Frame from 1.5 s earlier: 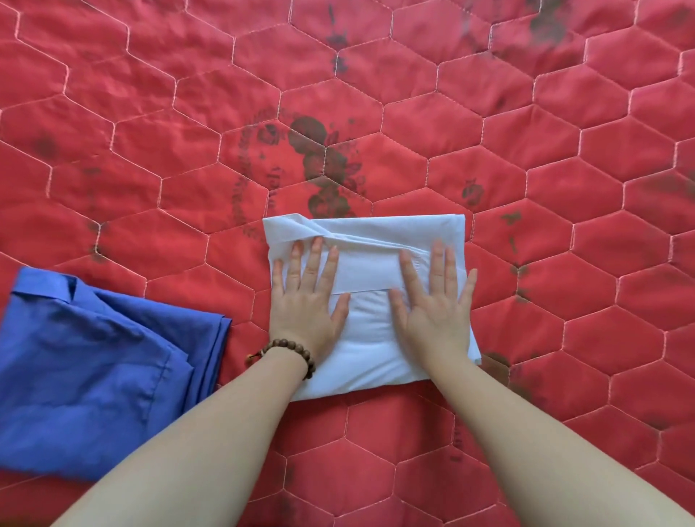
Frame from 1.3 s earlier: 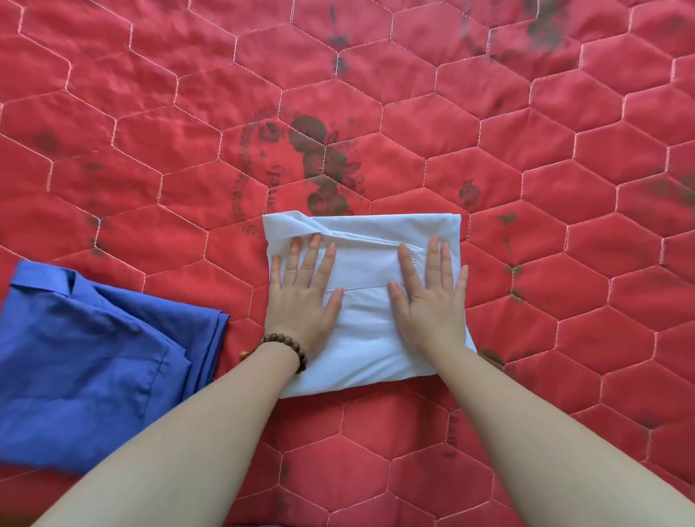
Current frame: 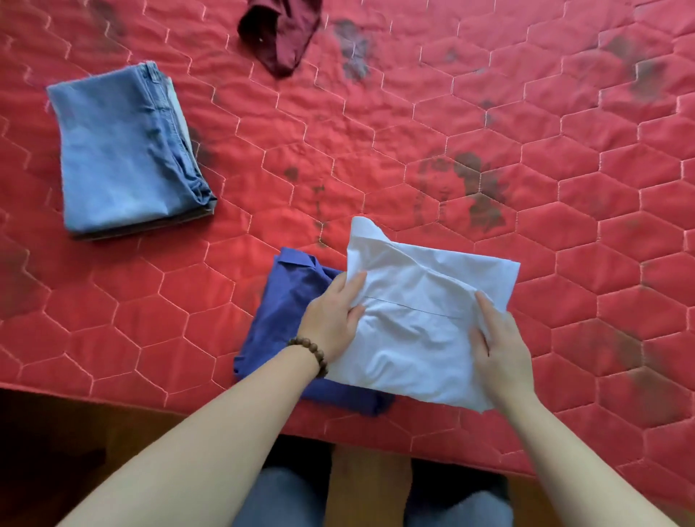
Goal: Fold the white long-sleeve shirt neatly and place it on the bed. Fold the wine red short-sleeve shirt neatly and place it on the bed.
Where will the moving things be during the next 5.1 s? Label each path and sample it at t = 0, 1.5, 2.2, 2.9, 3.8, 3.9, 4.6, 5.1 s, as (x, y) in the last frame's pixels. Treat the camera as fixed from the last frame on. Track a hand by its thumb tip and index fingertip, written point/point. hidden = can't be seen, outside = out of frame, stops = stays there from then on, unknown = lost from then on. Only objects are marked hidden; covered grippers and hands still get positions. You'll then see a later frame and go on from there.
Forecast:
white long-sleeve shirt: (421, 317) (343, 324) stops
wine red short-sleeve shirt: (280, 30) (280, 30) (280, 30) (280, 30) (280, 30) (280, 30) outside hidden
left hand: (361, 303)/(364, 269) (320, 302)/(325, 268) (311, 360)/(319, 323) (258, 251)/(244, 209) (268, 91)/(249, 49) (273, 79)/(260, 41) (277, 105)/(280, 104) outside
right hand: (475, 331)/(477, 291) (353, 313)/(369, 287) (344, 360)/(358, 329) (322, 276)/(330, 233) (289, 97)/(285, 54) (289, 87)/(283, 44) (288, 100)/(287, 104) outside

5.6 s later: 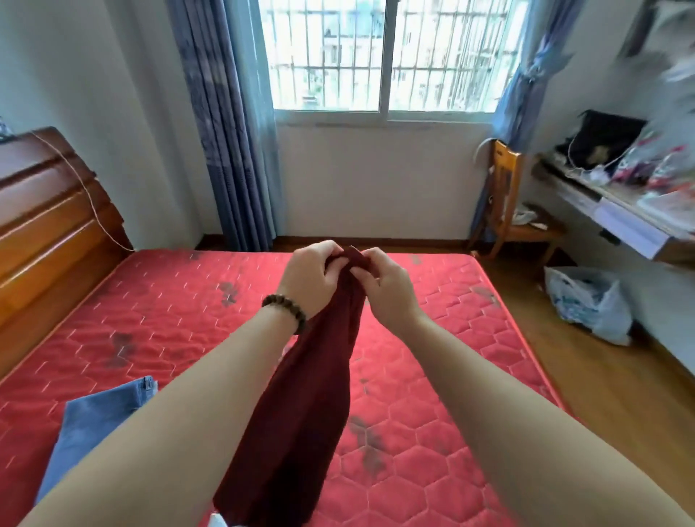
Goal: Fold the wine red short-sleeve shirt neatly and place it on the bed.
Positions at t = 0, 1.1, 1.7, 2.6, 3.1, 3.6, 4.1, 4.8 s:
wine red short-sleeve shirt: (302, 402) (432, 325) (341, 303) (341, 318) (357, 325) (353, 336) (345, 327) (370, 331)
left hand: (341, 256)/(346, 257) (489, 143)/(482, 140) (363, 77)/(357, 77) (267, 112)/(272, 133) (313, 161)/(318, 161) (374, 141)/(373, 152) (384, 176)/(389, 166) (315, 210)/(342, 214)
right hand: (356, 270)/(354, 268) (508, 158)/(493, 168) (415, 256)/(403, 233) (424, 132)/(429, 143) (462, 120)/(473, 128) (381, 141)/(393, 149) (404, 151)/(397, 94) (390, 156)/(401, 143)

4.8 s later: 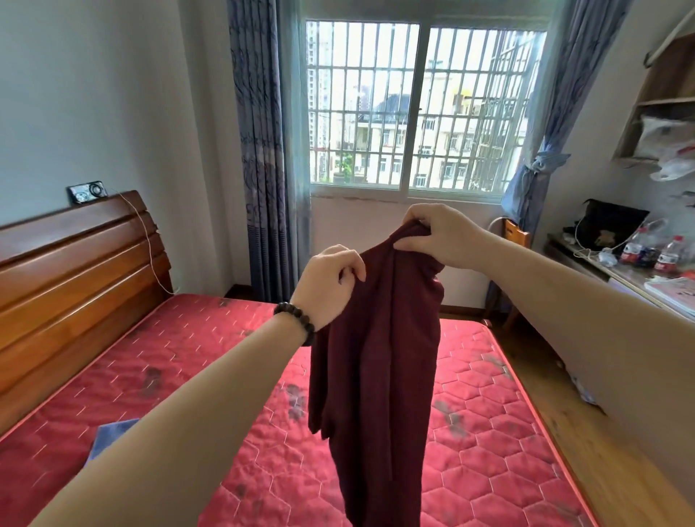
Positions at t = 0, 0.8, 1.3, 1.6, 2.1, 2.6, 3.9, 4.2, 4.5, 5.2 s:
wine red short-sleeve shirt: (378, 375) (377, 393) (399, 440) (458, 505) outside outside outside outside outside outside
left hand: (344, 275)/(361, 279) (338, 317)/(338, 321) (361, 409)/(343, 412) outside outside outside outside outside (369, 479)/(367, 482) (369, 467)/(356, 464)
right hand: (395, 244)/(402, 236) (423, 304)/(408, 291) (459, 333)/(455, 325) (571, 420)/(563, 406) outside outside outside (522, 468)/(518, 462) (472, 436)/(470, 433) (427, 442)/(440, 431)

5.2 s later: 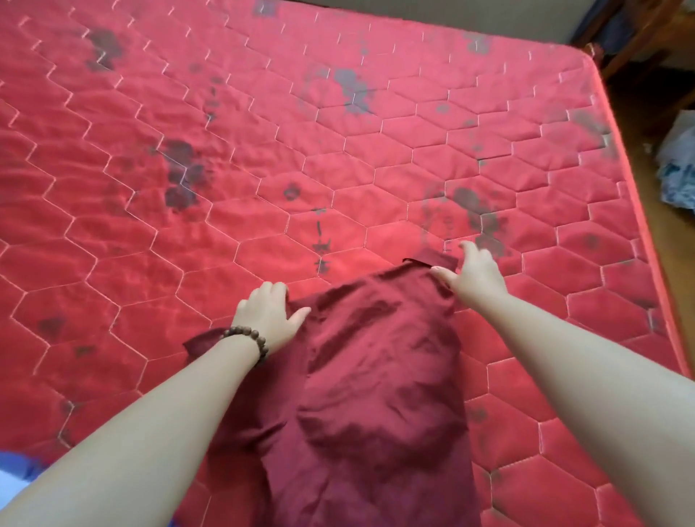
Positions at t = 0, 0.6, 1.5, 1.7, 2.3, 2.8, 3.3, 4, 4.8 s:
wine red short-sleeve shirt: (369, 407) (375, 373) (370, 392) stops
left hand: (306, 305)/(284, 296) (338, 262)/(312, 262) (311, 321)/(295, 282) (265, 358)/(248, 315) (253, 404)/(234, 369) (304, 467)/(282, 421) outside outside outside
right hand: (430, 269)/(459, 250) (443, 236)/(446, 235) (365, 313)/(372, 276) (318, 356)/(324, 314) (353, 412)/(375, 370) (430, 523)/(460, 475) outside outside outside

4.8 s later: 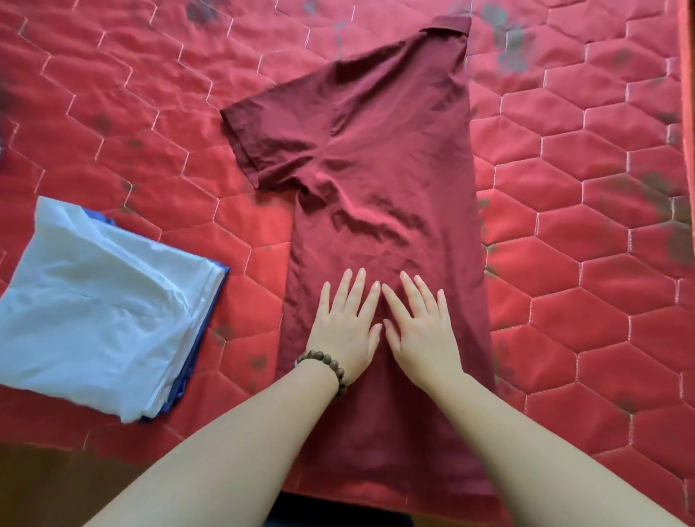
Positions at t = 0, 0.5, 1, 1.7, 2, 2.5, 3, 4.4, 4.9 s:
wine red short-sleeve shirt: (386, 239) (386, 239) (386, 239) (400, 228) (409, 237) (404, 235) (392, 242) stops
left hand: (378, 321)/(374, 279) (361, 208)/(354, 189) (296, 155)/(237, 133) (303, 166)/(290, 147) (330, 215)/(326, 154) (311, 194)/(322, 144) (343, 167)/(350, 146) (350, 277)/(342, 241) (350, 381)/(346, 337)
right hand: (388, 324)/(389, 289) (381, 207)/(378, 183) (302, 104)/(282, 66) (336, 83)/(323, 79) (384, 109)/(376, 105) (375, 127)/(386, 118) (357, 136)/(337, 119) (433, 276)/(445, 247) (408, 368)/(420, 332)

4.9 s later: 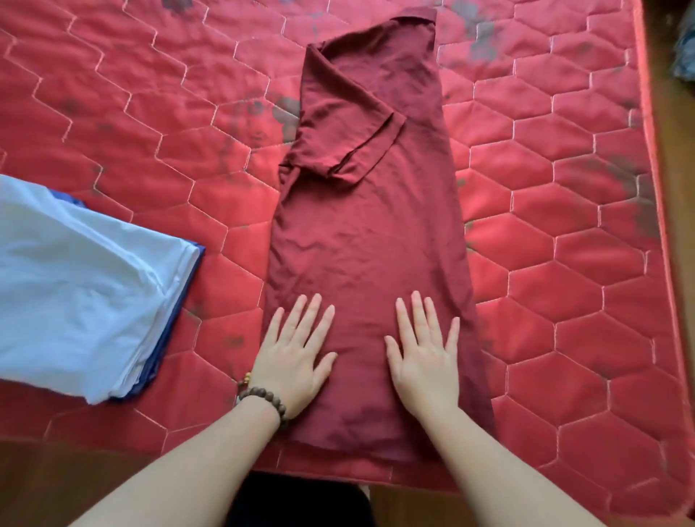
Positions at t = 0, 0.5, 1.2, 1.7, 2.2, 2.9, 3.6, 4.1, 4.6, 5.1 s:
wine red short-sleeve shirt: (369, 234) (369, 234) (368, 221) (373, 197) (367, 190) (370, 195) (371, 199) (377, 182) (373, 189) (376, 192)
left hand: (332, 354)/(327, 311) (248, 389)/(317, 358) (297, 329)/(314, 337) (286, 184)/(271, 174) (317, 246)/(322, 249) (315, 196)/(310, 214) (305, 203)/(285, 206) (291, 142)/(288, 131) (305, 217)/(292, 222) (309, 190)/(277, 173)
right hand: (390, 339)/(400, 304) (507, 408)/(458, 360) (471, 345)/(446, 350) (433, 204)/(441, 224) (435, 213)/(437, 218) (457, 204)/(460, 222) (440, 193)/(449, 205) (457, 135)/(456, 129) (437, 213)/(445, 221) (443, 193)/(449, 196)

